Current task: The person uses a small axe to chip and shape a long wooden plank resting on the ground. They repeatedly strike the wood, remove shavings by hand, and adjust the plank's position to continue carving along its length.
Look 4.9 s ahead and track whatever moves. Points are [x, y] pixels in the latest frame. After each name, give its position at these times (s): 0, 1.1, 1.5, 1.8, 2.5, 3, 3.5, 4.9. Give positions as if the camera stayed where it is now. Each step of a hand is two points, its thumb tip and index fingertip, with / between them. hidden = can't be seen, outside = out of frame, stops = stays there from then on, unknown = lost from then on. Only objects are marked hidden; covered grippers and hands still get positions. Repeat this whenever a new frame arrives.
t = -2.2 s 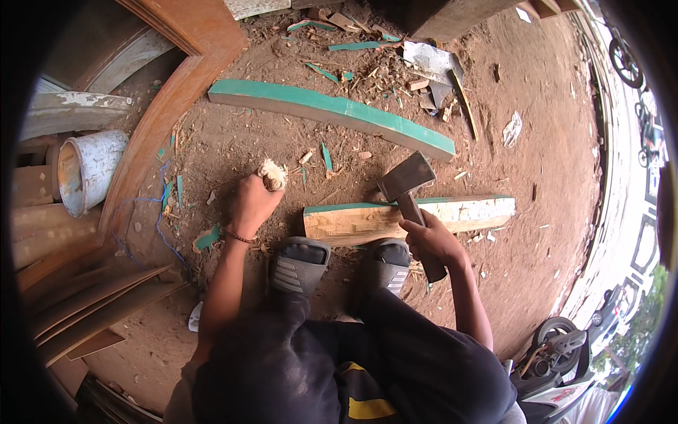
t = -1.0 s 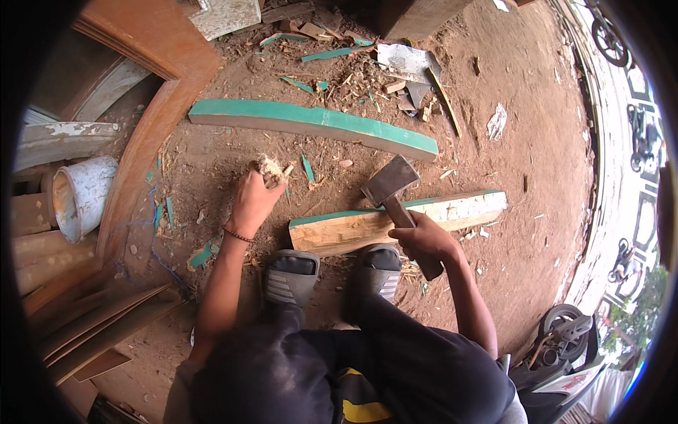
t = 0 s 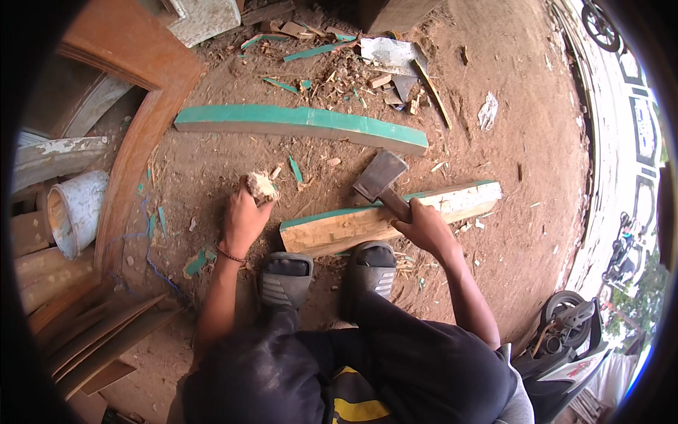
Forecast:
chisel with frayed wooden handle: [260, 191] [287, 165] [266, 181] [263, 183] [261, 178] [264, 182] [222, 220] [222, 220]
small metal nail: hidden hidden hidden hidden hidden hidden [353, 130] [278, 152]
left hand: [274, 196]/[256, 178] [302, 177]/[289, 165] [272, 187]/[254, 163] [270, 187]/[255, 166] [270, 177]/[255, 154] [281, 172]/[271, 152] [308, 177]/[305, 161] [278, 161]/[279, 155]
right hand: [395, 223]/[412, 216] [391, 225]/[400, 225] [375, 114]/[360, 110] [380, 114]/[373, 115] [387, 108]/[389, 109] [377, 114]/[373, 116] [341, 138]/[338, 132] [371, 208]/[392, 201]

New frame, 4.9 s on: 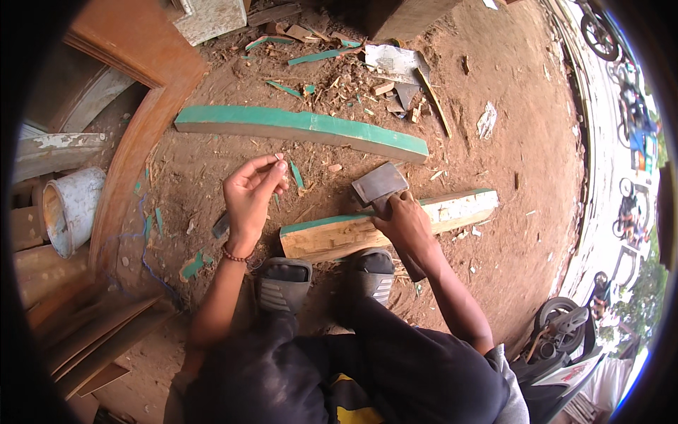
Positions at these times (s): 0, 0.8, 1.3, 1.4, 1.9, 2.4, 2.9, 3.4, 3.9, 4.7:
small flat wood piece: [383, 88] [378, 88] hidden hidden hidden hidden [366, 126] [350, 131] [336, 109] [326, 120]
small metal nail: [281, 157] [289, 160] [288, 158] [283, 161] [279, 166] [266, 165] [288, 86] [283, 108] [301, 94] [321, 119]
left hand: [281, 166]/[282, 159] [289, 168]/[289, 158] [287, 166]/[289, 158] [282, 167]/[285, 161] [277, 171]/[282, 165] [265, 169]/[269, 162] [287, 88]/[282, 89] [281, 108]/[281, 104] [299, 98]/[297, 96] [318, 123]/[317, 117]
right hand: [371, 215]/[391, 208] [381, 95]/[375, 90] [336, 126]/[333, 123] [339, 128]/[335, 125] [331, 146]/[337, 120] [354, 130]/[352, 120] [363, 132]/[364, 135] [357, 136]/[351, 133] [347, 116]/[349, 112] [331, 129]/[329, 122]

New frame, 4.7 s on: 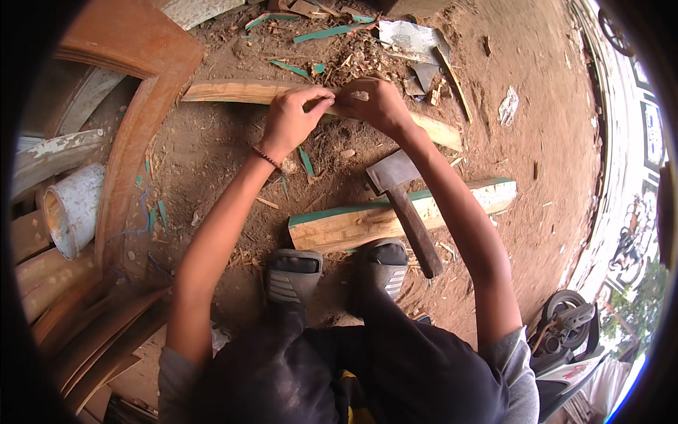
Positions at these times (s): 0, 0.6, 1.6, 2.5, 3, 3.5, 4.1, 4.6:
small axe with wooden handle: [400, 201] [400, 201] [398, 198] [372, 125] [364, 134] [364, 131] [422, 169] [415, 162]
long curved plank with green painted side: [326, 101] [330, 104] [316, 111] stops
small flat wood piece: [337, 99] [341, 100] [338, 108] [337, 107] hidden hidden [344, 111] [320, 36]
left hand: [328, 102]/[327, 95] [331, 94]/[329, 88] [332, 100]/[332, 92] [336, 104]/[338, 98] [329, 109]/[331, 102] [329, 110]/[329, 107] [337, 118]/[339, 113] [315, 36]/[311, 36]
right hand: [343, 108]/[341, 100] [344, 114]/[356, 97] [384, 213]/[387, 218] [360, 141]/[373, 141] [353, 145]/[368, 138] [355, 146]/[368, 136] [409, 173]/[409, 179] [406, 165]/[408, 177]

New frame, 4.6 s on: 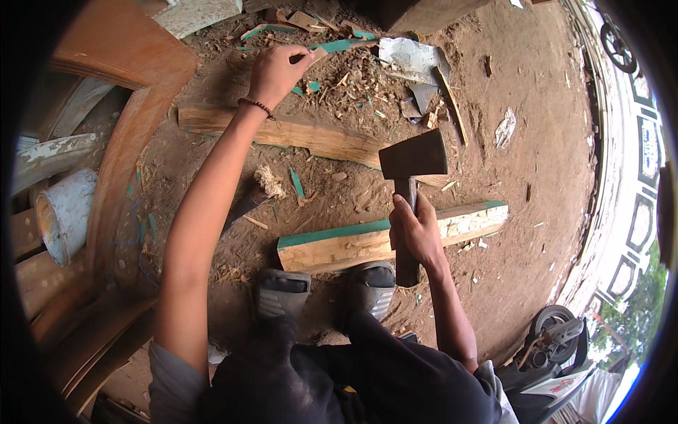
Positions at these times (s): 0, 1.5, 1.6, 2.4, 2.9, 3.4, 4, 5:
small axe with wooden handle: [407, 191] [353, 73] [349, 73] [364, 61] [345, 55] [346, 45] [359, 27] [389, 71]
left hand: [312, 54]/[308, 53] [318, 56]/[316, 55] [319, 55]/[317, 55] [325, 63]/[313, 56] stops
right hand: [397, 195]/[399, 206] [342, 86]/[358, 88] [340, 85]/[357, 87] [351, 70]/[366, 76] [334, 65]/[350, 68] [334, 57]/[354, 65] [342, 38]/[360, 47] [381, 89]/[390, 103]

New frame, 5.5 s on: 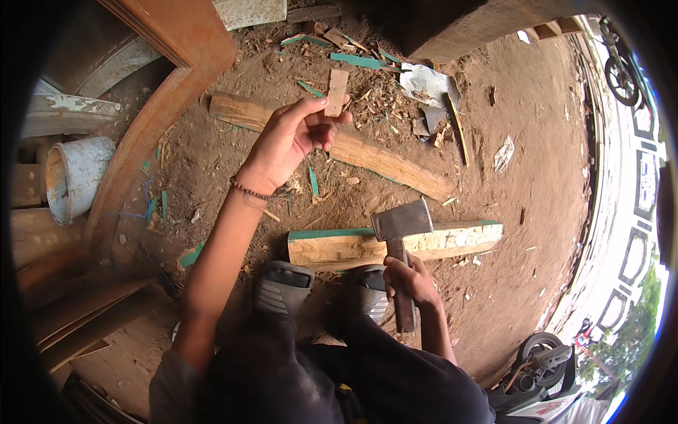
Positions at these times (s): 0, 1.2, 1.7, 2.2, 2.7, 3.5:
small axe with wooden handle: [398, 249] [404, 232] [404, 232] [404, 232] [404, 232] [398, 241]
small flat wood piece: [336, 92] [367, 271] [360, 296] [357, 290] [358, 272] [305, 122]
left hand: [318, 98]/[342, 102] [357, 280]/[357, 253] [351, 309]/[347, 286] [349, 301]/[343, 282] [350, 279]/[354, 260] [297, 130]/[299, 115]
right hand: [389, 261]/[387, 267] [376, 265]/[367, 241] [359, 289]/[357, 273] [358, 279]/[362, 268] [362, 269]/[370, 254] [391, 253]/[376, 254]

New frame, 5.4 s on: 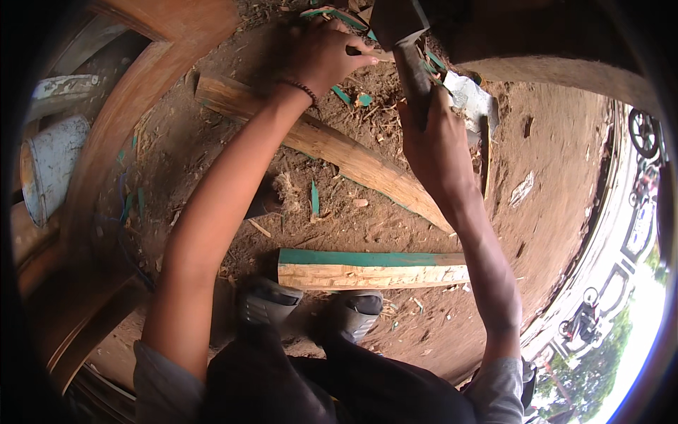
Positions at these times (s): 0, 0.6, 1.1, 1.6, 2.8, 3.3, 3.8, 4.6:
small axe with wooden handle: [410, 66] [399, 58] [404, 64] [414, 68] [372, 235] stops
small flat wood piece: [381, 56] [379, 53] [379, 54] [383, 52] [380, 139] [403, 234] [402, 253] [259, 139]
left hand: [371, 61]/[361, 50] [375, 56]/[365, 42] [376, 58]/[368, 45] [377, 59]/[367, 49] [359, 148]/[378, 153] [376, 259]/[378, 254] [376, 265]/[381, 262] [243, 164]/[258, 143]
right hand: [408, 105]/[428, 108] [403, 96]/[422, 97] [406, 107]/[423, 107] [408, 113]/[425, 114] [393, 218]/[398, 205] [392, 251]/[430, 200] [443, 247]/[436, 216] [407, 176]/[417, 161]

